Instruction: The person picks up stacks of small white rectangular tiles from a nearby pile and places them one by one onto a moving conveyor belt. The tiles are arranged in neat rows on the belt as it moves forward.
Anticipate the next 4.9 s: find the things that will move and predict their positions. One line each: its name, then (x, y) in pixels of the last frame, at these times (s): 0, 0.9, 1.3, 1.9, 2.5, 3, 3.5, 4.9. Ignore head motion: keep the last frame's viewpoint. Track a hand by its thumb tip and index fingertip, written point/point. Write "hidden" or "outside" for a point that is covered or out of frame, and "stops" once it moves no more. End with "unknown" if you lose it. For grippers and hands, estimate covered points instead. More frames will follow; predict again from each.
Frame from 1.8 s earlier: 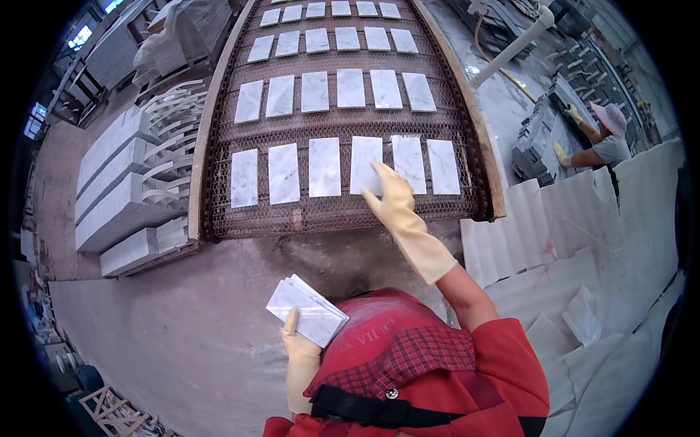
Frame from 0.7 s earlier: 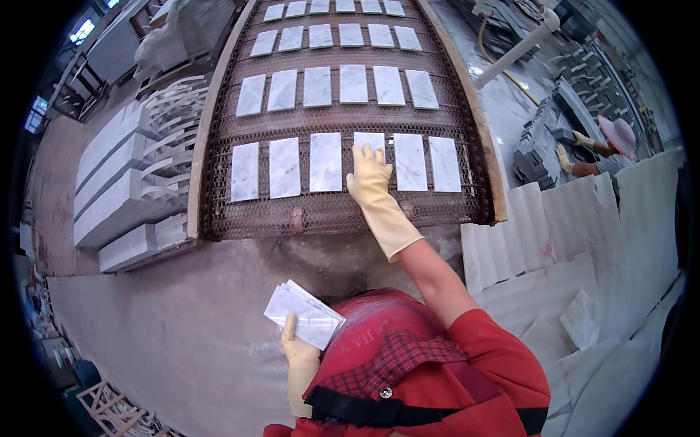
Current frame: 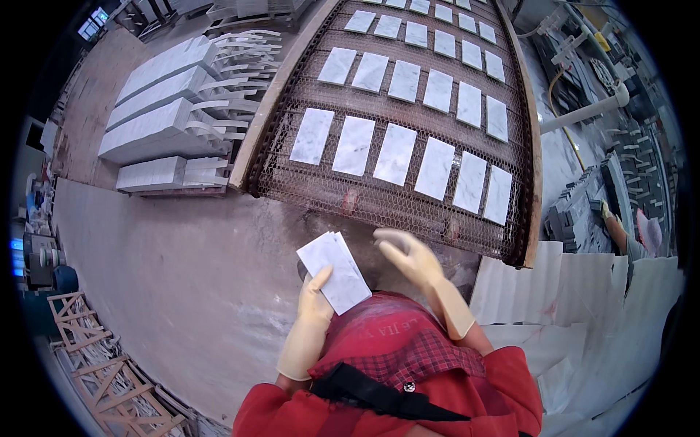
white marble tile: (332, 273) (360, 230) (364, 230) (360, 226) (364, 225) (366, 228) stops
left hand: (327, 269)/(329, 253) (302, 263)/(297, 253) (253, 295)/(257, 300) (296, 254)/(296, 252) (274, 284)/(275, 284) (280, 281)/(281, 280) (279, 287)/(280, 286) (282, 287)/(282, 288)
right hand: (382, 247)/(382, 230) (360, 243)/(353, 244) (359, 237)/(356, 237) (356, 234)/(351, 235) (359, 234)/(355, 235) (360, 235)/(357, 238) stops

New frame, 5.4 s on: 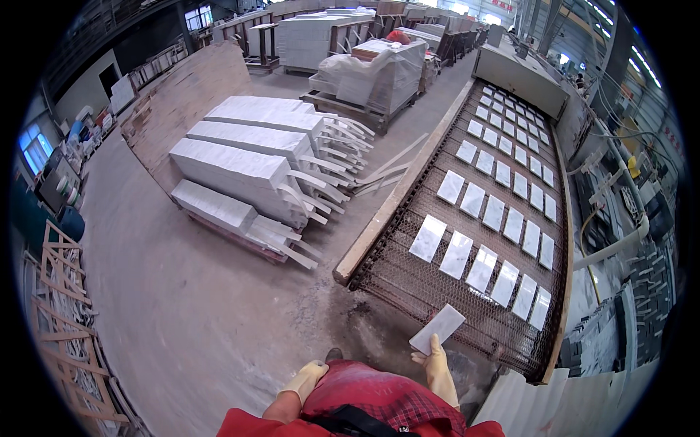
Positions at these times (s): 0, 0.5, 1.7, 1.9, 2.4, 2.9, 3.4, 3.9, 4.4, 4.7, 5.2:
white marble tile: (437, 330) (437, 329) (418, 319) (415, 319) (405, 304) (402, 293) stops
white marble tile: hidden hidden (430, 315) (432, 314) (424, 301) (422, 304) (430, 312) stops
white marble tile: hidden hidden (427, 321) (430, 320) (427, 305) (436, 303) (442, 315) (442, 314) (457, 321) stops
left hand: (327, 366)/(324, 366) (328, 365)/(325, 366) (404, 312)/(422, 324) (405, 312)/(423, 321) (382, 308)/(388, 316) (381, 303)/(389, 307) (377, 306)/(387, 308) (392, 321)/(395, 329) (411, 325)/(417, 332) (413, 324)/(418, 331) (408, 321)/(412, 328)
right hand: (436, 334)/(422, 337) (437, 334)/(422, 337) (413, 345)/(414, 344) (418, 330)/(418, 325) (409, 304)/(405, 304) (422, 298)/(419, 300) (434, 307)/(428, 311) (435, 304)/(427, 312) (462, 312)/(455, 320) (464, 320)/(461, 325) (463, 319)/(460, 322)

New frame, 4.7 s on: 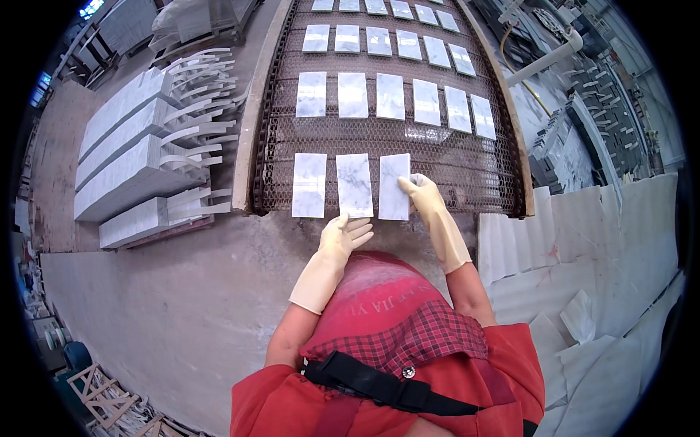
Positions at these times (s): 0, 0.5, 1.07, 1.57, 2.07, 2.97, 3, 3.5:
left hand: (345, 210)/(357, 213) (339, 208)/(350, 212) (337, 233)/(349, 233) (311, 288)/(321, 284) (242, 308)/(250, 301) (191, 256)/(192, 261) (188, 254)/(188, 260) (159, 217)/(150, 209)
right hand: (399, 179)/(400, 185) (399, 176)/(398, 181) (412, 189)/(408, 187) (322, 261)/(315, 260) (236, 295)/(234, 288) (170, 219)/(176, 219) (170, 215)/(177, 215) (182, 217)/(190, 219)

